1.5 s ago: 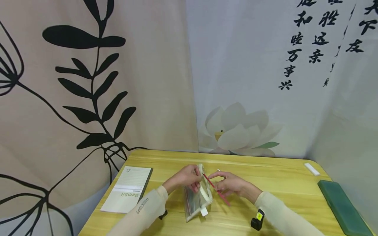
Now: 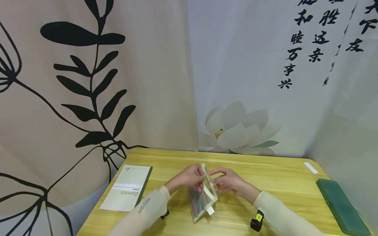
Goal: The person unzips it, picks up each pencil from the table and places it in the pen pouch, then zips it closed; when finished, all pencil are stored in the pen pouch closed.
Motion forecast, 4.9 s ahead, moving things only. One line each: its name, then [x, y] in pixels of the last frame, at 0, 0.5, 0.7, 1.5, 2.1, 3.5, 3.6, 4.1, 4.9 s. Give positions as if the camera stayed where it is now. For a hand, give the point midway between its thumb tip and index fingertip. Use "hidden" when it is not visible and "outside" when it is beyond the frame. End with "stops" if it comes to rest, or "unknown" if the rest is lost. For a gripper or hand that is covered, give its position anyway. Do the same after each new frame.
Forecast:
blue pencil: hidden [236, 180] [236, 180] [236, 180] [237, 180] [220, 184] [219, 186] [214, 187] hidden
right hand: [208, 177] [225, 172] [228, 172] [229, 177] [229, 178] [213, 178] [211, 180] [206, 179] [201, 181]

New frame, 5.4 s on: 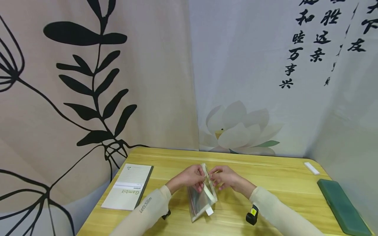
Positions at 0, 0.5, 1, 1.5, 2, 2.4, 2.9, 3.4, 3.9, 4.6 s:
clear mesh zip pen pouch: [202, 197] [201, 197] [201, 197] [200, 197] [199, 193] [199, 194] [199, 194] [206, 194] [214, 193] [208, 173]
left hand: [201, 178] [201, 178] [201, 178] [201, 179] [199, 164] [203, 168] [201, 167] [200, 165] [204, 163] [187, 156]
right hand: [206, 175] [207, 168] [203, 168] [204, 170] [208, 170] [209, 171] [208, 170] [210, 168] [216, 168] [234, 167]

